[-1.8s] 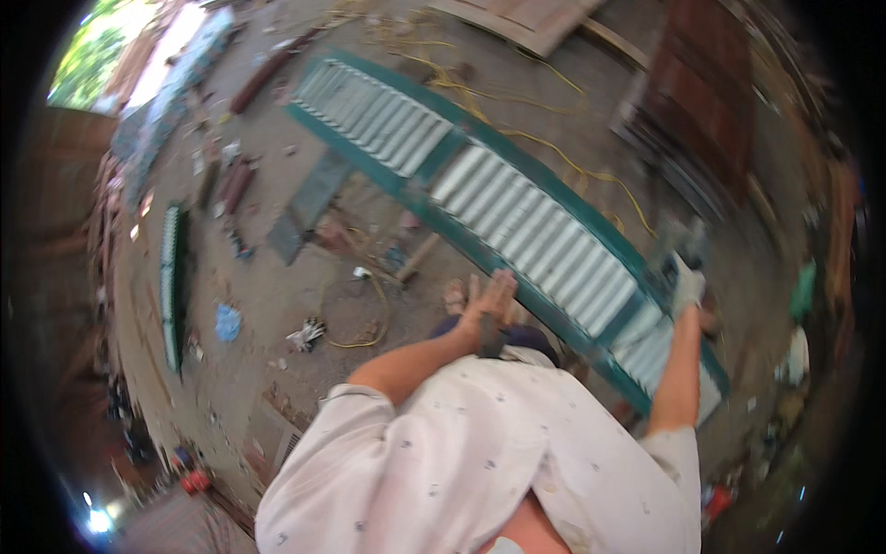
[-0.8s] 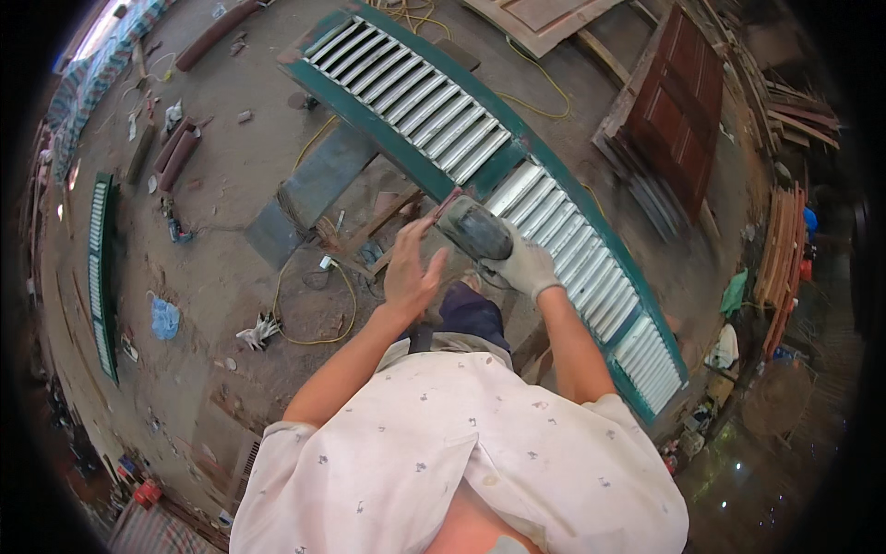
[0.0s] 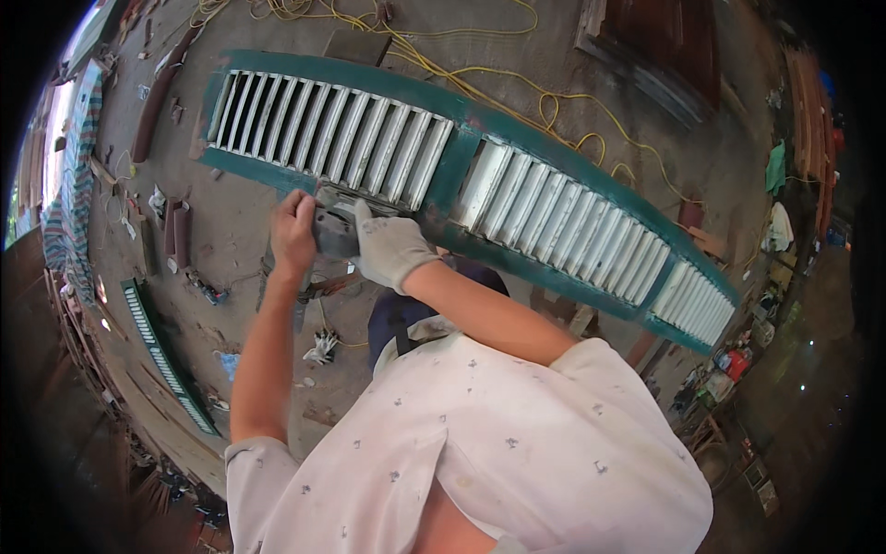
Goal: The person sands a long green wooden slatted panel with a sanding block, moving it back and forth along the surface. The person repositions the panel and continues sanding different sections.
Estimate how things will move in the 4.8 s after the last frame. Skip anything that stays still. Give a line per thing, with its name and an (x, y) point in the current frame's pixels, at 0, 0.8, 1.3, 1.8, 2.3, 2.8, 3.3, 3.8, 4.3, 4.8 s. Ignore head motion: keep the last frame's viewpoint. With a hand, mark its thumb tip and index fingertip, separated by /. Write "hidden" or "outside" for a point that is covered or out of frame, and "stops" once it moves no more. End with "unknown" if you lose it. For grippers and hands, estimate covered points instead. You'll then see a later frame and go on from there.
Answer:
grey electric hand sander: (341, 226) (359, 229) (461, 211) (473, 165) (491, 130) (465, 189) (471, 166) (487, 133) (493, 134) (465, 187)
left hand: (311, 197)/(317, 208) (329, 189)/(332, 174) (314, 117)/(289, 96) stops
right hand: (363, 256)/(373, 208) (367, 267)/(380, 220) (446, 225)/(512, 208) (463, 164)/(535, 135) (477, 128)/(548, 106) (452, 191)/(526, 151) (464, 167)/(521, 123) (480, 134)/(538, 86) (488, 122)/(548, 82) (456, 181)/(524, 143)

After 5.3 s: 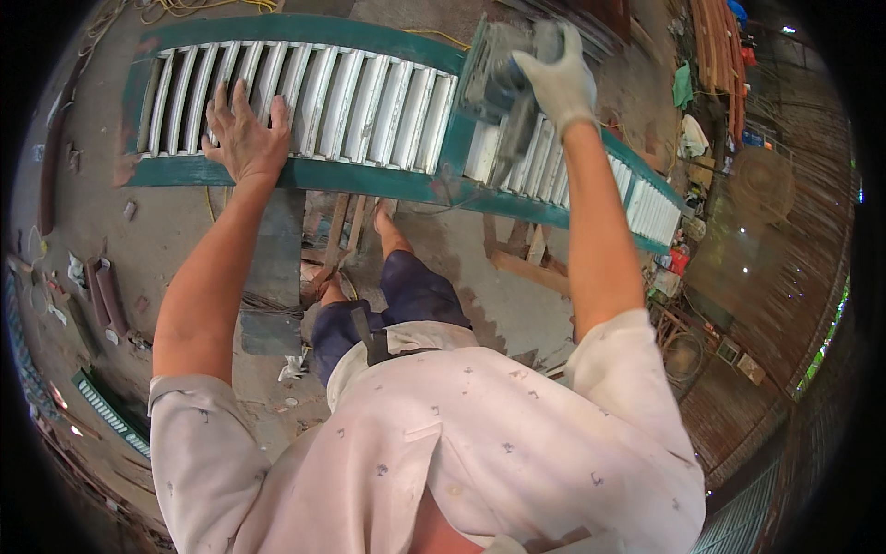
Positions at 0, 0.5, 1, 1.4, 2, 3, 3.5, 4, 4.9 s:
grey electric hand sander: (512, 72) (461, 198) (457, 205) (462, 205) (465, 210) (488, 112) (494, 98) (546, 181) (586, 165)
left hand: (277, 101)/(240, 82) (434, 277)/(413, 264) (465, 254)/(444, 284) (480, 257)/(462, 272) (479, 260)/(461, 280) (498, 141)/(489, 182) (506, 130)/(490, 167) (542, 262)/(508, 259) (463, 258)/(454, 213)
right hand: (515, 58)/(564, 32) (458, 209)/(512, 161) (464, 198)/(503, 149) (468, 199)/(503, 146) (466, 203)/(500, 151) (491, 83)/(524, 52) (494, 79)/(529, 38) (567, 170)/(584, 128) (582, 176)/(604, 158)

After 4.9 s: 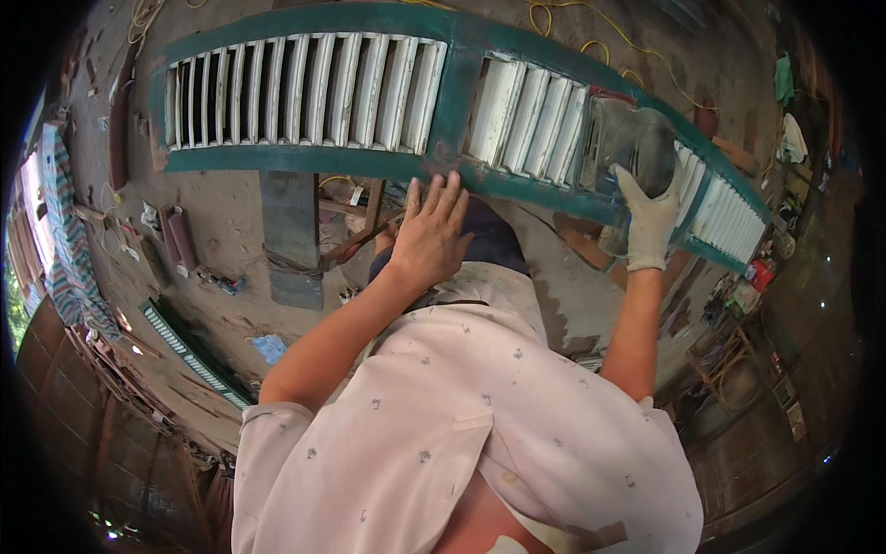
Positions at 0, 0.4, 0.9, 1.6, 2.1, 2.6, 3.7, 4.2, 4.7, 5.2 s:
grey electric hand sander: (627, 152) (453, 199) (323, 187) (173, 177) (163, 170) (179, 180) (331, 191) (220, 180) (234, 176) (162, 187)
left hand: (469, 245)/(463, 194) (498, 222)/(485, 185) (328, 172)/(329, 163) (141, 166)/(152, 160) (138, 161)/(143, 152) (147, 169)/(156, 167) (285, 159)/(298, 174) (189, 168)/(200, 158) (213, 181)/(211, 167) (279, 237)/(278, 238)
right hand: (617, 167)/(656, 145) (493, 242)/(489, 188) (364, 221)/(350, 156) (184, 196)/(169, 158) (173, 202)/(174, 184) (196, 211)/(196, 195) (350, 227)/(345, 166) (232, 202)/(234, 155) (243, 201)/(215, 148) (160, 199)/(138, 161)

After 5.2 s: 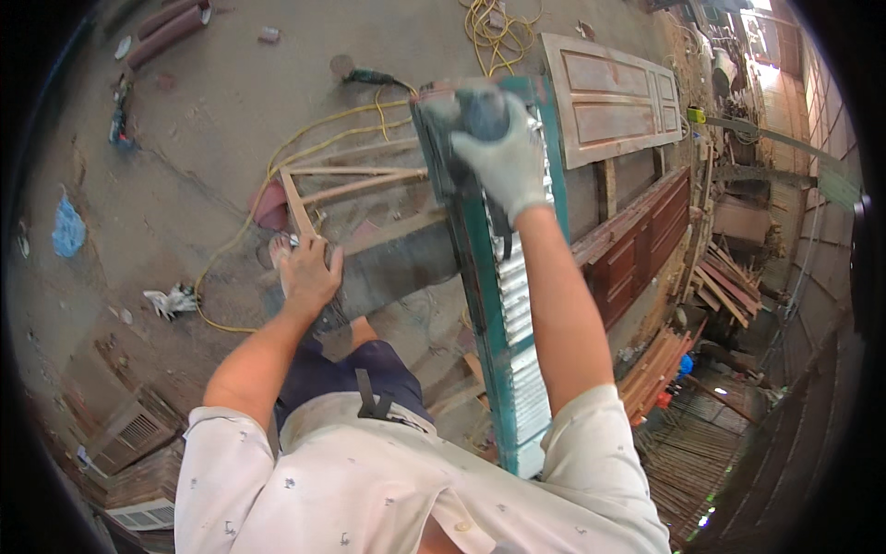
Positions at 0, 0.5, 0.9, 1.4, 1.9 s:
grey electric hand sander: (468, 138) (493, 239) (476, 167) (456, 149) (449, 123)
left hand: (338, 251)/(324, 242) (338, 243)/(323, 241) (336, 246)/(318, 236) (505, 110)/(483, 107) (486, 78)/(455, 76)
right hand: (459, 139)/(500, 100) (484, 254)/(522, 211) (467, 172)/(508, 134) (456, 146)/(490, 133) (424, 169)/(458, 152)

